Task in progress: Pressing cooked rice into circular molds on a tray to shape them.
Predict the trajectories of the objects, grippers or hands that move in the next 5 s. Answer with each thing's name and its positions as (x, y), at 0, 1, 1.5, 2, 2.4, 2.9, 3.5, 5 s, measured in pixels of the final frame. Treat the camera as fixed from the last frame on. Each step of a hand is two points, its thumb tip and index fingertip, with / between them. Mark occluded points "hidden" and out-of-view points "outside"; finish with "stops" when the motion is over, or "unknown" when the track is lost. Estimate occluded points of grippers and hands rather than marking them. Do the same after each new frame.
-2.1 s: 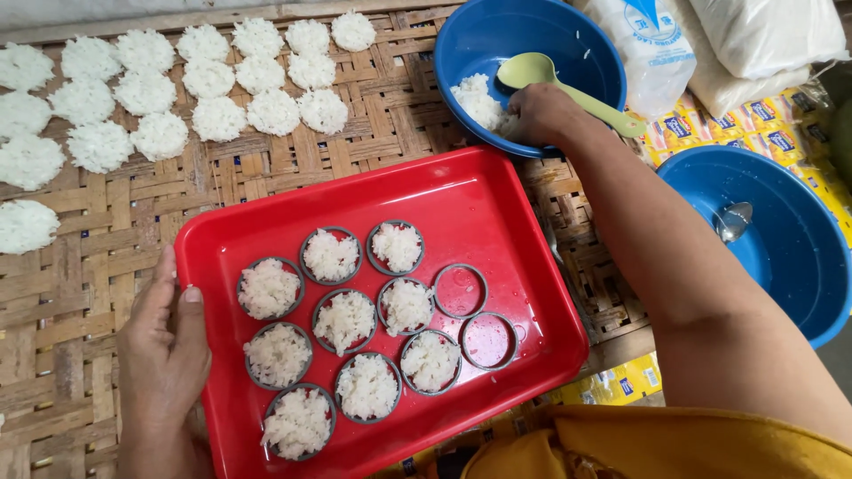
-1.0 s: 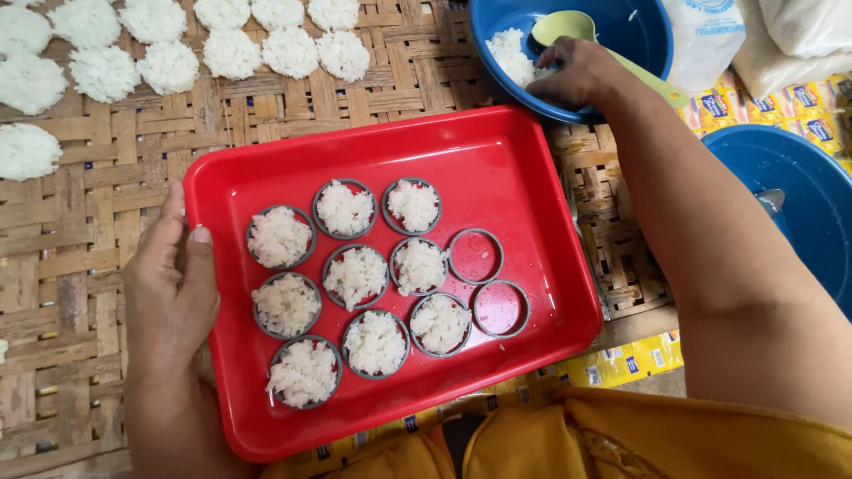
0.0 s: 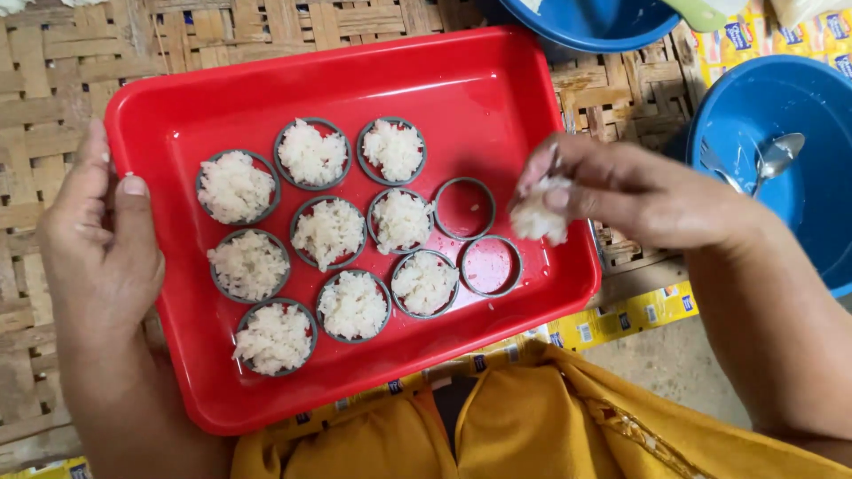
clump of cooked rice: (538, 216) (488, 265) (484, 268) (490, 258) stops
clump of cooked rice: hidden hidden hidden hidden hidden outside outside (461, 203)
left hand: (130, 186)/(111, 127) (133, 189)/(104, 131) (138, 189)/(115, 125) (133, 170)/(100, 103) (142, 170)/(105, 108) (143, 170)/(110, 110) (147, 173)/(110, 106) (134, 181)/(102, 117)
right hand: (558, 201)/(528, 201) (513, 257)/(508, 243) (501, 261)/(502, 247) outside (516, 0)/outside (530, 21)/outside outside (483, 187)/(474, 178)

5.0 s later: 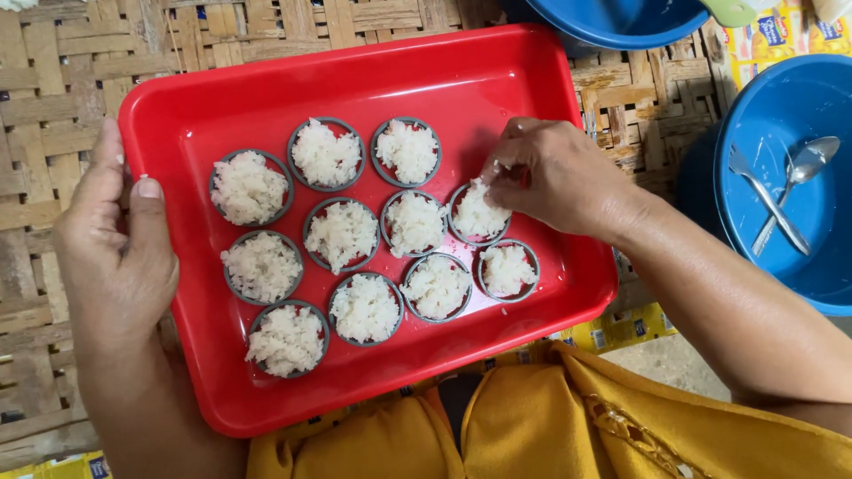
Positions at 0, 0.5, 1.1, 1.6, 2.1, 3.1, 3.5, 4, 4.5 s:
left hand: (148, 189)/(115, 123) (153, 191)/(132, 134) (149, 191)/(126, 134) (154, 192)/(134, 137) (151, 192)/(129, 128) (151, 185)/(130, 125) (153, 185)/(126, 127) (151, 191)/(129, 129) (152, 191)/(133, 122)
right hand: (502, 194)/(492, 183) (537, 208)/(507, 178) (530, 203)/(522, 193) (526, 212)/(515, 202) (529, 222)/(525, 208) (508, 266)/(515, 257) (509, 219)/(499, 174) (513, 219)/(491, 184) (499, 205)/(501, 192)

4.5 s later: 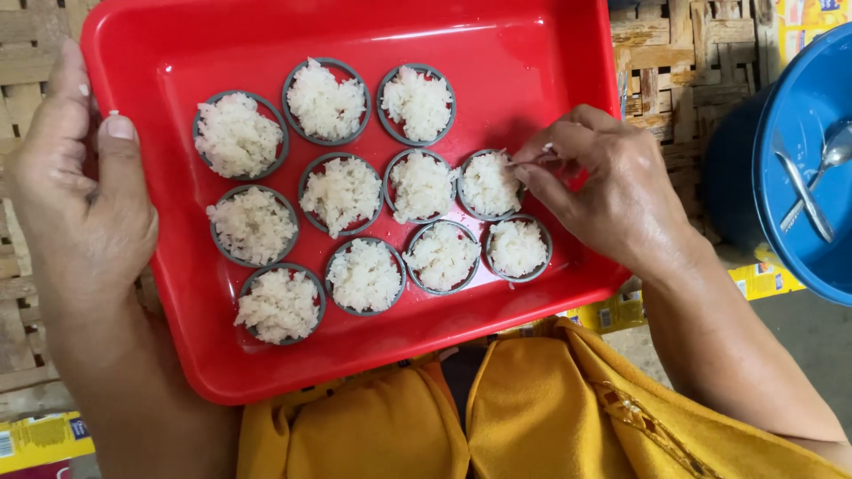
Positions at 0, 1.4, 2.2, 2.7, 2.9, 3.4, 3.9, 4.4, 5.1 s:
clump of cooked rice: (490, 184) hidden (503, 168) stops
left hand: (116, 127)/(86, 33) (232, 161)/(262, 123) (352, 314)/(369, 254) (320, 266)/(328, 221) (297, 272)/(306, 219) (265, 267)/(273, 215) (270, 268)/(271, 212) (221, 252)/(200, 203) (225, 235)/(231, 187)
right hand: (524, 176)/(529, 161) (453, 208)/(448, 194) (439, 223)/(408, 205) (461, 211)/(451, 198) (441, 199)/(435, 191) (776, 156)/(793, 134) (744, 140)/(751, 129) (737, 124)/(735, 182) (725, 153)/(706, 152)

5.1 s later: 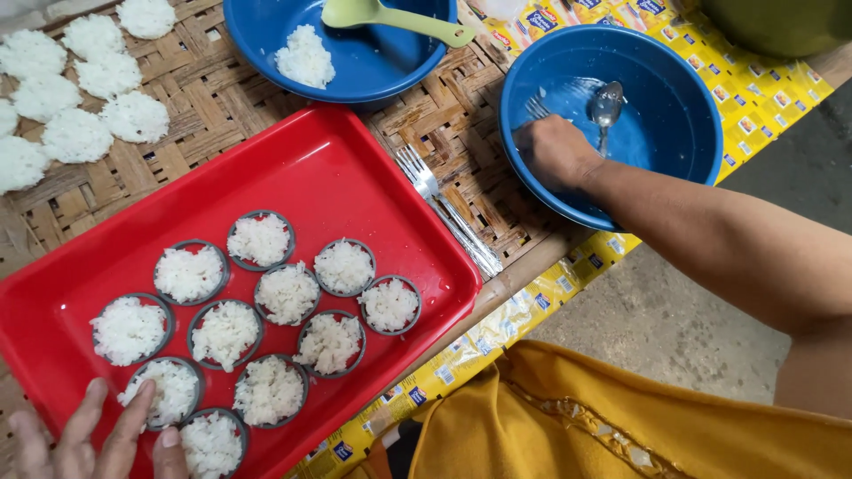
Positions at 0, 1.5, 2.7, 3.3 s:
left hand: (156, 428)/(145, 387) (164, 436)/(145, 392) (159, 446)/(145, 398) (140, 472)/(134, 415)
right hand: (530, 152)/(521, 158) (529, 123)/(518, 119) (520, 118)/(530, 96) (450, 217)/(460, 206)

